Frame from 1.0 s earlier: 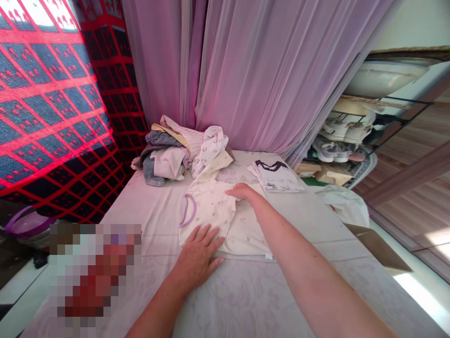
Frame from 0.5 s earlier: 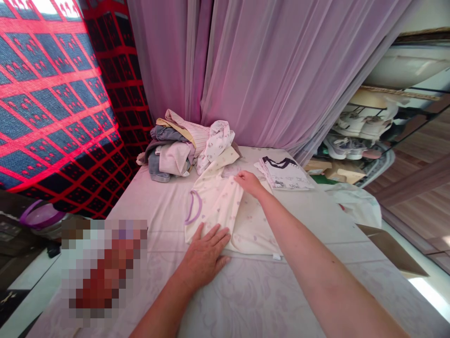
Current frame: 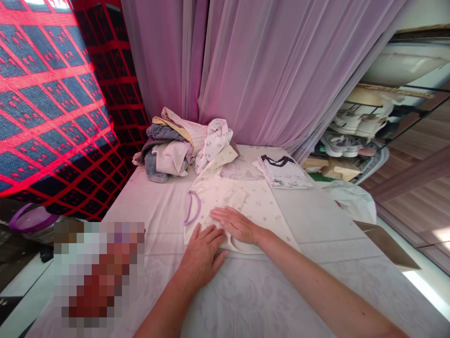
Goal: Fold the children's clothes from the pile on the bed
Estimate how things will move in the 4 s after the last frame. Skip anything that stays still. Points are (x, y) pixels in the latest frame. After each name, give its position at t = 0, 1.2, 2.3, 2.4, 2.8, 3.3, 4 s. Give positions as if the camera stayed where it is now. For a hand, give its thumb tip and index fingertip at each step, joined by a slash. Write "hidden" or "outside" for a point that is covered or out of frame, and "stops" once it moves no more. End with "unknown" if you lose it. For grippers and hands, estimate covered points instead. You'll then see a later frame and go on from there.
left hand: (226, 254)/(229, 238) (221, 253)/(225, 245) (222, 254)/(230, 246) (222, 254)/(230, 248) (223, 253)/(230, 248) (222, 254)/(232, 243) (220, 249)/(224, 238)
right hand: (221, 218)/(210, 212) (226, 202)/(225, 192) (216, 209)/(218, 196) (221, 201)/(223, 190) (221, 204)/(223, 192) (234, 223)/(235, 207) (285, 255)/(278, 244)

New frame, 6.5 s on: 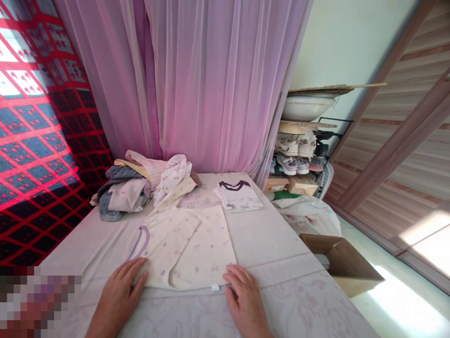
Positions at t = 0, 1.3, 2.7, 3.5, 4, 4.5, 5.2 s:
cream patterned child's shirt with purple collar: (184, 244) (184, 244) (184, 244) (184, 244) (185, 244) (186, 242) (185, 225)
left hand: (145, 274)/(146, 261) (145, 272)/(146, 259) (143, 273)/(145, 259) (144, 262)/(145, 253) (158, 251)/(153, 254) (154, 248)/(152, 251) unknown
right hand: (230, 287)/(222, 278) (236, 285)/(226, 271) (234, 283)/(225, 271) (234, 283)/(224, 270) (236, 280)/(225, 271) (233, 270)/(229, 271) (227, 226)/(226, 222)

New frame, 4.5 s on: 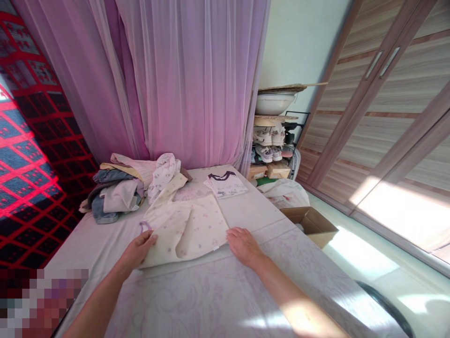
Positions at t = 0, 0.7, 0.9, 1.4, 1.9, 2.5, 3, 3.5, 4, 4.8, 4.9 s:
cream patterned child's shirt with purple collar: (187, 227) (184, 216) (183, 217) (184, 221) stops
right hand: (231, 241)/(227, 243) (221, 209)/(220, 206) (221, 214)/(221, 207) (224, 218)/(224, 210) (226, 225)/(225, 216) (225, 220)/(224, 214) (200, 239)/(196, 229) (213, 236)/(212, 224) (210, 238)/(210, 226) (214, 238)/(210, 231) (214, 238)/(210, 231)

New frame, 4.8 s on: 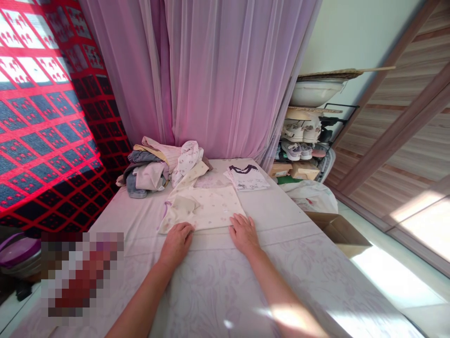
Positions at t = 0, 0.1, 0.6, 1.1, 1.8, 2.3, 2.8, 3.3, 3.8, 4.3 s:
left hand: (191, 233)/(195, 233) (191, 233)/(195, 234) (192, 229)/(193, 229) (193, 230)/(194, 228) (189, 231)/(189, 219) (184, 229)/(182, 218) (174, 233)/(173, 222) (168, 233)/(172, 224) stops
right hand: (232, 226)/(228, 219) (232, 226)/(228, 219) (202, 231)/(199, 229) (199, 232)/(197, 230) (223, 226)/(223, 215) (230, 222)/(233, 213) (215, 208)/(217, 199) (190, 196)/(186, 192) (194, 196)/(192, 196) (214, 181)/(208, 179)

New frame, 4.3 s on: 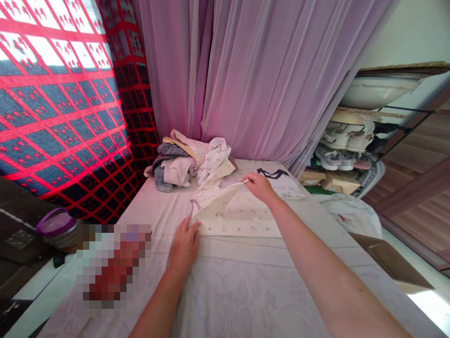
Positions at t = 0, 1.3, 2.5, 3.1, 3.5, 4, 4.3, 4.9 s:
left hand: (196, 231)/(199, 225) (189, 227)/(192, 219) (217, 237)/(215, 222) (215, 236)/(212, 221) (215, 235)/(211, 221) (244, 226)/(236, 213) (216, 226)/(212, 213) (209, 228)/(206, 215)
right hand: (247, 184)/(241, 181) (270, 232)/(257, 227) (247, 224)/(239, 214) (221, 225)/(221, 211) (254, 223)/(251, 212) (256, 223)/(253, 211) (257, 223)/(253, 212) (216, 220)/(214, 208)

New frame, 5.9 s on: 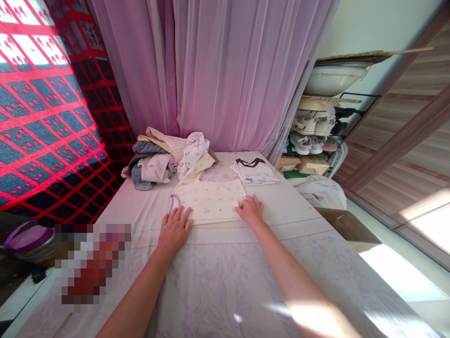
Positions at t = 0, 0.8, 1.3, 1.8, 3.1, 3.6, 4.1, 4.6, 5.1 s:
left hand: (190, 220)/(189, 209) (193, 223)/(193, 210) (194, 225)/(193, 212) (216, 219)/(212, 207) (188, 229)/(184, 214) (186, 229)/(183, 215) (172, 226)/(168, 216) (169, 224)/(169, 226) (165, 231)/(166, 233)
right hand: (236, 207)/(238, 209) (218, 206)/(216, 197) (223, 212)/(223, 202) (228, 213)/(229, 202) (239, 210)/(239, 203) (247, 212)/(249, 203) (251, 213)/(254, 214) (251, 211)/(254, 209) (259, 219)/(259, 213)

